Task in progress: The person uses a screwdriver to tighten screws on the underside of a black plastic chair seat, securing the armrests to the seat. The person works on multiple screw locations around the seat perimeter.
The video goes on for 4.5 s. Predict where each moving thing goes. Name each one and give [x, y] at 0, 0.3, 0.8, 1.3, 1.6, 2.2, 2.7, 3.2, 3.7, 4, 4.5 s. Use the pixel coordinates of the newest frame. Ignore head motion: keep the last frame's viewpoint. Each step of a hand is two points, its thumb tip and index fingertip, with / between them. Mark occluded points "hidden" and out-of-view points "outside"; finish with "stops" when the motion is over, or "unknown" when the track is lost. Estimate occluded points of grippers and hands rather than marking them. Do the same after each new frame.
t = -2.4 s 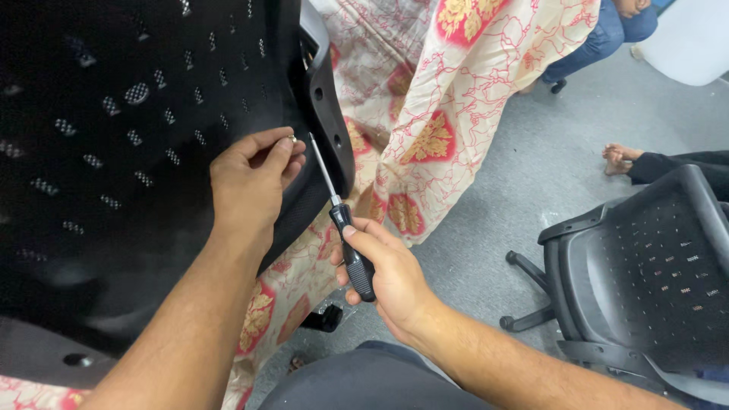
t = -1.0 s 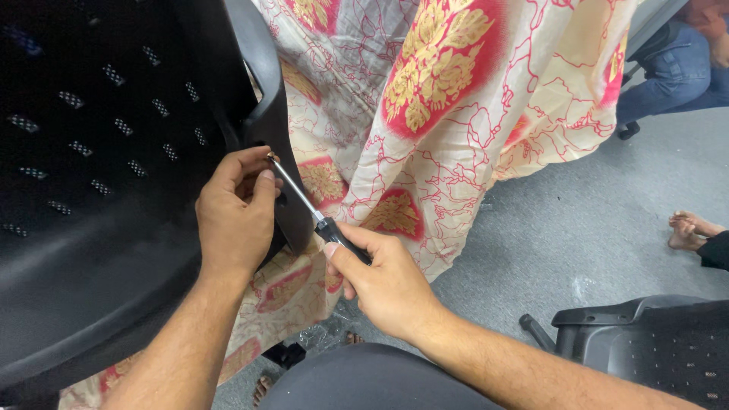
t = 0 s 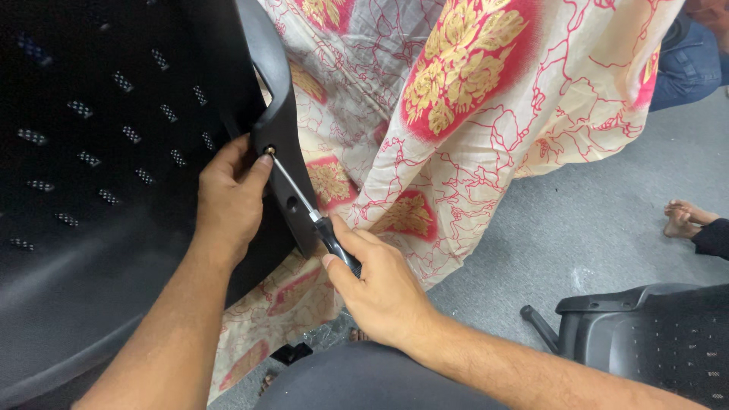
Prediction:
black-handled screwdriver: [323, 227] [319, 223] [322, 220] [325, 210] [326, 220] [315, 211] [316, 205] stops
left hand: [269, 158]/[263, 134] [269, 160]/[259, 138] [283, 156]/[266, 166] [318, 179]/[327, 207] [323, 188]/[335, 213] [312, 177]/[329, 200] [316, 175]/[328, 196] [316, 175]/[329, 193] [316, 176]/[330, 194] [317, 180]/[326, 205] [319, 175]/[331, 197]
right hand: [328, 259]/[333, 212] [320, 248]/[317, 213] [330, 240]/[325, 213] [336, 240]/[333, 204] [339, 228]/[338, 202] [302, 84]/[265, 108] [271, 78]/[274, 63] [219, 78]/[215, 53] [225, 82]/[220, 63] [231, 85]/[222, 68] [235, 79]/[227, 62]

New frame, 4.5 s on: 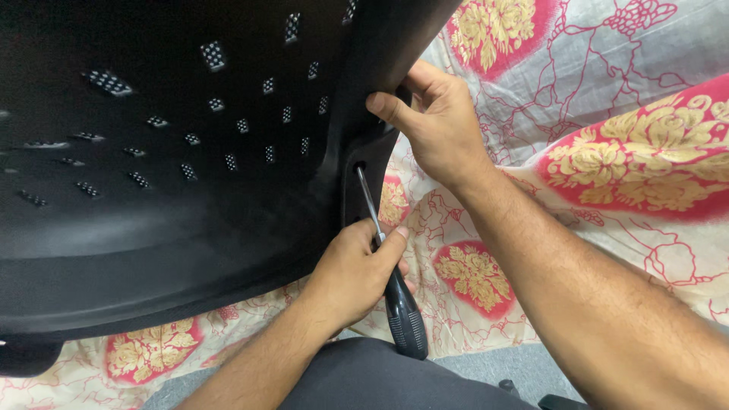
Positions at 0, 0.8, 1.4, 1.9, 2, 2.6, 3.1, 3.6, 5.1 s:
black-handled screwdriver: [387, 256] [395, 264] [395, 270] [392, 269] [388, 266] [398, 276] [394, 273] [395, 275] [402, 271]
left hand: [406, 231]/[406, 253] [414, 237]/[411, 252] [405, 236]/[410, 259] [400, 234]/[405, 254] [397, 236]/[403, 252] [394, 238]/[407, 256] [394, 244]/[402, 276] [396, 246]/[405, 276] [413, 258]/[417, 259]
right hand: [368, 102]/[364, 75] [385, 309]/[420, 243] [418, 318]/[403, 292] [428, 299]/[391, 294] [427, 300]/[389, 295] [404, 312]/[405, 289] [389, 194]/[429, 119] [354, 109]/[362, 71] [365, 116]/[374, 84]

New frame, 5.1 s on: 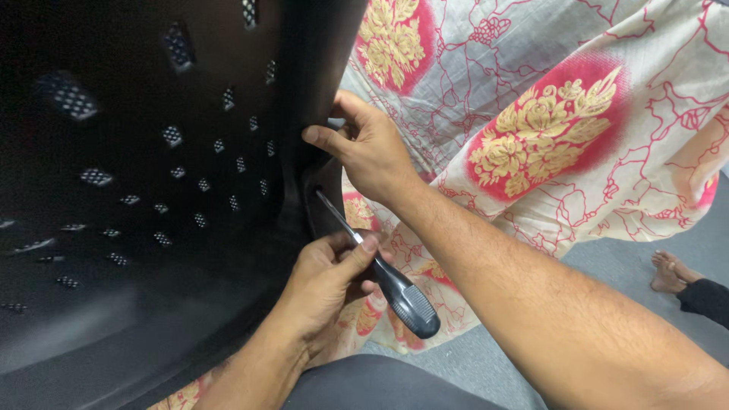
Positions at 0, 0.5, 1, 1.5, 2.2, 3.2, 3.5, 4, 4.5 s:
black-handled screwdriver: [370, 254] [371, 250] [372, 250] [364, 239] [364, 249] [369, 241] [373, 242] [367, 233] [376, 228]
left hand: [374, 238]/[381, 242] [364, 220]/[377, 235] [366, 235]/[379, 229] [374, 210]/[369, 223] [375, 225]/[371, 234] [380, 219]/[372, 238] [379, 217]/[373, 234] [354, 214]/[349, 220] [170, 341]/[93, 325]
right hand: [304, 133]/[304, 107] [301, 129]/[303, 101] [306, 128]/[308, 101] [291, 127]/[293, 104] [298, 121]/[301, 97] [298, 133]/[304, 85] [390, 293]/[397, 216] [398, 254]/[389, 258] [388, 261]/[392, 240]

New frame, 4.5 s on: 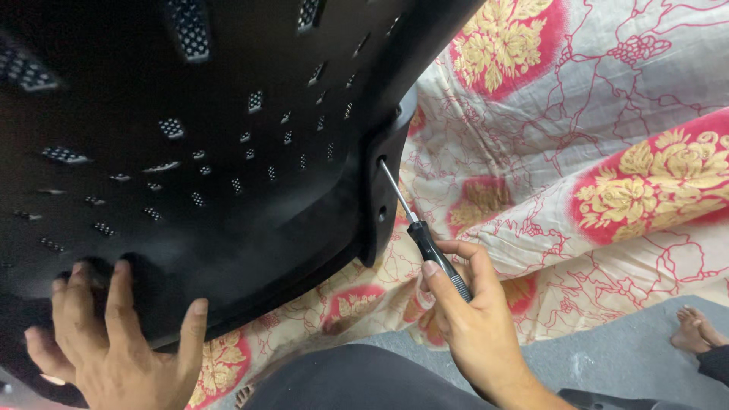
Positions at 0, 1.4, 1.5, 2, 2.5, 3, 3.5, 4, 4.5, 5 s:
black-handled screwdriver: [421, 233] [421, 223] [418, 229] [421, 233] [415, 237] [418, 233] [417, 224] [419, 218] [420, 222] [429, 218]
left hand: [191, 306]/[118, 276] [202, 279]/[161, 261] [202, 276]/[161, 259] [201, 275]/[162, 260] [201, 277]/[164, 263] [206, 280]/[166, 266] [233, 273]/[219, 248] [279, 257]/[271, 244] stops
right hand: [429, 270]/[435, 249] [443, 248]/[439, 239] [428, 257]/[428, 244] [432, 258]/[428, 246] [434, 258]/[424, 250] [429, 263]/[425, 234] [422, 268]/[423, 222] [439, 248]/[438, 223] [438, 256]/[434, 220] [452, 243]/[433, 218]

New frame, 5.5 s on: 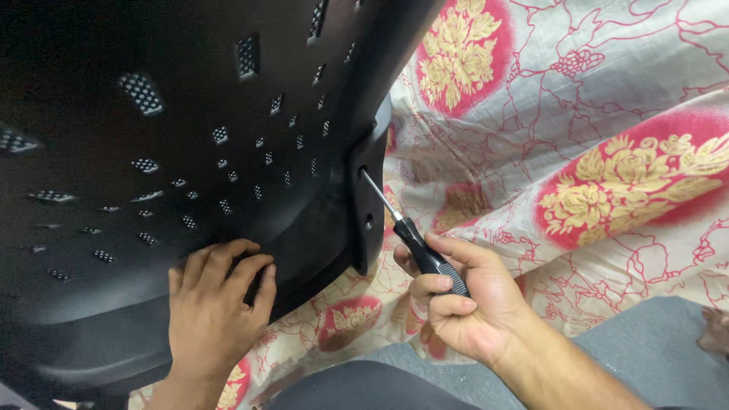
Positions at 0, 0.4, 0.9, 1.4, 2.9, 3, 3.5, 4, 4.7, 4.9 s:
black-handled screwdriver: [408, 231] [413, 234] [411, 238] [414, 228] [418, 226] [422, 228] [414, 237] [416, 233] [415, 234] [421, 233]
left hand: [270, 269]/[264, 262] [267, 267]/[262, 259] [268, 268]/[262, 260] [265, 270]/[259, 261] [257, 271]/[250, 266] [257, 270]/[250, 266] [256, 271]/[248, 265] [250, 274]/[242, 270] [403, 201]/[405, 215] [403, 207]/[416, 222]
right hand: [431, 244]/[408, 242] [426, 257]/[419, 233] [412, 267]/[414, 235] [427, 254]/[424, 241] [444, 252]/[443, 231] [439, 253]/[438, 231] [428, 270]/[427, 249] [433, 260]/[430, 242] [437, 256]/[424, 250] [453, 246]/[417, 250]

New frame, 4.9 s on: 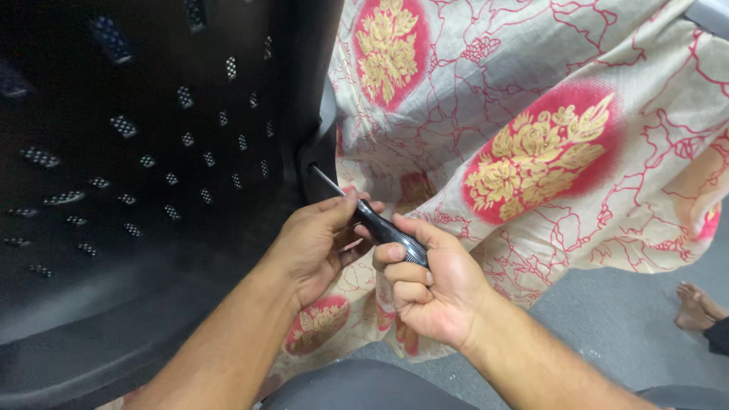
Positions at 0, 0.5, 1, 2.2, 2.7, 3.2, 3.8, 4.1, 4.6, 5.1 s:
black-handled screwdriver: [366, 214] [363, 225] [353, 228] [351, 227] [352, 226] [351, 227] [353, 231] [356, 222] [351, 225] [353, 228]
left hand: [348, 194]/[362, 206] [354, 201]/[364, 222] [347, 202]/[356, 222] [349, 205]/[359, 226] [346, 213]/[360, 224] [345, 208]/[357, 227] [354, 214]/[364, 228] [352, 206]/[365, 219] [348, 205]/[362, 223] [348, 209]/[363, 224]
right hand: [394, 219]/[364, 228] [389, 232]/[361, 251] [367, 234]/[357, 253] [362, 237]/[342, 258] [369, 235]/[352, 252] [373, 233]/[350, 251] [370, 242]/[362, 260] [373, 223]/[356, 244] [365, 224]/[352, 251] [342, 245]/[353, 254]

